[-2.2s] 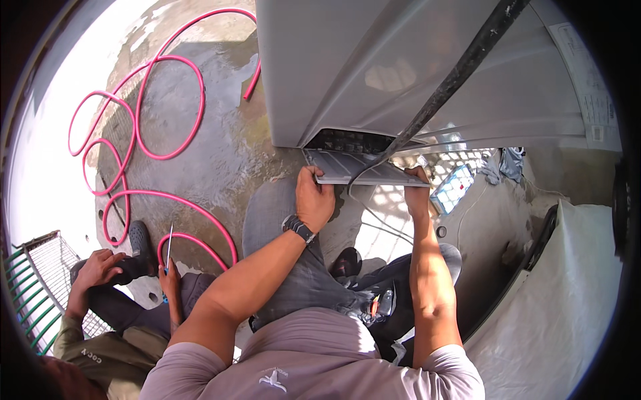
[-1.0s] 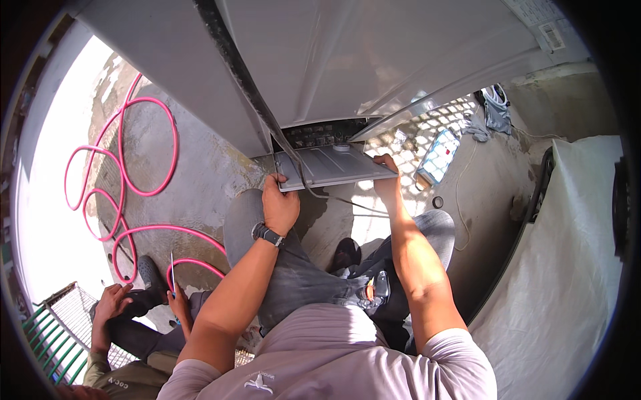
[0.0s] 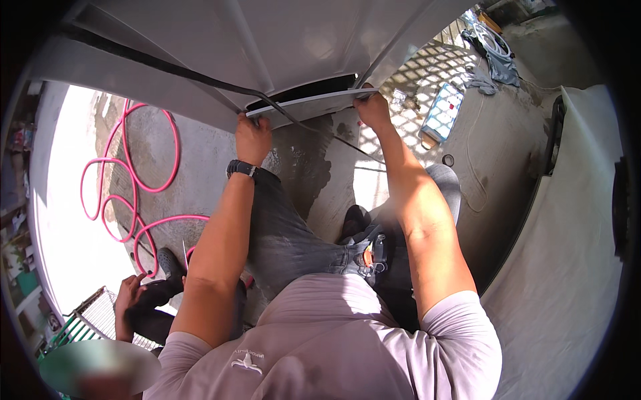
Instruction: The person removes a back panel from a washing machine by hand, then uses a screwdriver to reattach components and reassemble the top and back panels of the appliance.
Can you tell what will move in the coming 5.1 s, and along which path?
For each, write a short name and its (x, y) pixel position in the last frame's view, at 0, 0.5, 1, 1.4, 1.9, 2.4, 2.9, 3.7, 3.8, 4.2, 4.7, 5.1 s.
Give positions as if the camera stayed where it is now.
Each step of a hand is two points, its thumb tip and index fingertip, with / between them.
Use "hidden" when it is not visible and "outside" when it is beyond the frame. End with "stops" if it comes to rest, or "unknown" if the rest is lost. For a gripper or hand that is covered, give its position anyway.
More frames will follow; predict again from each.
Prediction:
gray back access panel: (311, 107) (309, 108) (311, 105) (317, 126) (319, 127) (316, 123) (312, 105) (316, 102) (313, 101) (309, 104) (312, 103) (310, 99)
left hand: (261, 120)/(251, 119) (257, 121)/(250, 123) (261, 122)/(254, 124) (300, 141)/(275, 136) (300, 147)/(278, 145) (291, 141)/(272, 142) (275, 108)/(265, 122) (269, 104)/(250, 107) (264, 105)/(249, 106) (259, 115)/(254, 122) (265, 109)/(258, 123) (257, 98)/(255, 114)
right hand: (355, 101)/(359, 95) (353, 97)/(359, 91) (354, 95)/(362, 89) (371, 115)/(375, 111) (372, 113)/(372, 111) (365, 109)/(369, 106) (351, 96)/(361, 86) (357, 83)/(358, 85) (354, 83)/(356, 84) (351, 84)/(353, 80) (351, 82)/(352, 80) (346, 77)/(350, 79)

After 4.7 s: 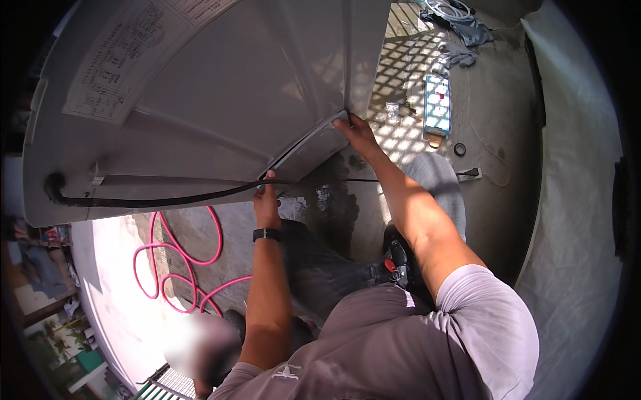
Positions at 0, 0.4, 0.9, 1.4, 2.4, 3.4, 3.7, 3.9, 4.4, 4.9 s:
gray back access panel: (311, 153) (308, 150) (305, 150) (309, 153) (309, 154) (297, 156) (296, 157) (298, 157) (300, 158) (317, 152)
left hand: (275, 173)/(275, 184) (264, 167)/(269, 178) (261, 166)/(260, 179) (266, 165)/(263, 189) (270, 181)/(265, 183) (274, 186)/(268, 189) (273, 187)/(266, 189) (273, 188)/(265, 190) (280, 191)/(272, 198) (292, 186)/(286, 189)
right hand: (336, 122)/(338, 117) (329, 120)/(336, 118) (327, 120)/(336, 119) (329, 123)/(344, 121) (342, 123)/(347, 119) (337, 141)/(341, 139) (335, 140)/(339, 140) (337, 141)/(341, 140) (339, 143)/(343, 136) (342, 139)/(346, 125)

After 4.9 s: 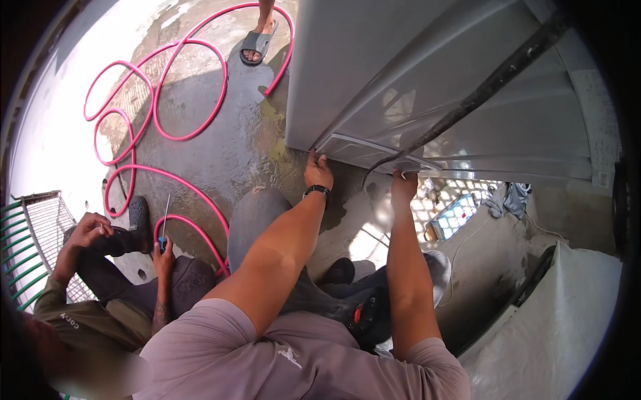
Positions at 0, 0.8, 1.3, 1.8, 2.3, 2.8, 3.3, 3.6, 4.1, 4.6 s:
right hand: (394, 170)/(405, 164) (409, 168)/(411, 168) (408, 171)/(414, 171) (401, 174)/(407, 174) (398, 176)/(407, 169) (391, 179)/(406, 167) (384, 179)/(397, 171) (385, 174)/(398, 168) (393, 177)/(407, 170) (393, 188)/(408, 183)

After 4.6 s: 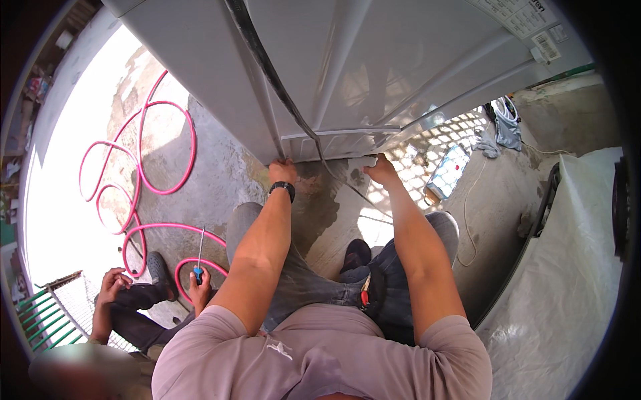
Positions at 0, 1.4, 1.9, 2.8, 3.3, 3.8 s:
gray back access panel: (335, 145) (476, 155) hidden hidden hidden hidden
gray washing machine: (340, 55) (340, 55) outside outside outside outside
blue-handled screwdriver: (198, 264) (122, 210) hidden (108, 1) hidden hidden
left hand: (289, 159)/(285, 164) (104, 182)/(123, 192) unknown

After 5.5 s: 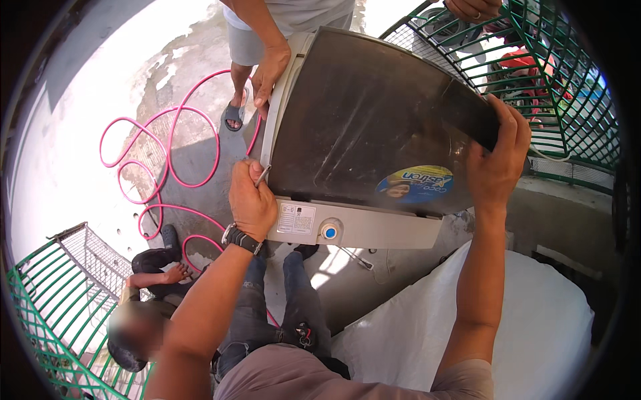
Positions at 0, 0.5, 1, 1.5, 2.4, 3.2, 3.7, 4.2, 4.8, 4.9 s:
dark washing machine lid with sticker: (376, 125) (392, 238) (385, 134) (348, 137) (321, 98) hidden hidden hidden hidden hidden
blue-handled screwdriver: (260, 178) (255, 178) (249, 179) (236, 172) (271, 257) (324, 240) (327, 238) (334, 236) (340, 209) (340, 209)
left hand: (258, 168)/(258, 168) (252, 168)/(254, 173) (255, 164)/(257, 168) (245, 161)/(248, 166) (281, 252)/(280, 259) (324, 212)/(322, 211) (327, 205)/(327, 206) (323, 204)/(322, 202) stops
right hand: (478, 131)/(491, 99) (471, 245)/(504, 251) (447, 105)/(457, 75) (391, 92)/(386, 76) (273, 275)/(270, 267) (319, 251)/(325, 249) (324, 248)/(328, 246) (327, 237)/(327, 236) (331, 207)/(333, 209) (330, 208)/(333, 211)

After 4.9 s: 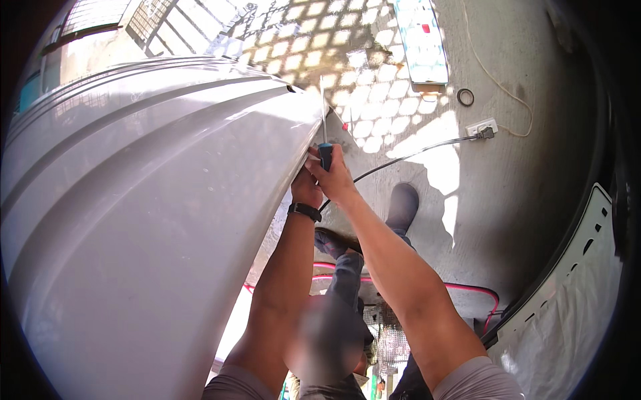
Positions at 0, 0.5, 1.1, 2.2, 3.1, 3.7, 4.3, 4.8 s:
blue-handled screwdriver: (325, 138) (316, 142) (359, 179) (353, 150) (344, 185) (353, 169) (377, 191) (363, 190)
left hand: (305, 158)/(309, 153) (271, 216)/(274, 214) (301, 188)/(304, 185) (303, 155)/(307, 160) (305, 159)/(303, 163) (303, 159)/(304, 162) (305, 157)/(304, 161) (308, 151)/(312, 146)
right hand: (309, 163)/(323, 152) (304, 169)/(320, 154) (368, 192)/(381, 187) (377, 156)/(373, 145) (345, 197)/(359, 199) (366, 182)/(370, 174) (378, 209)/(388, 199) (374, 204)/(378, 196)

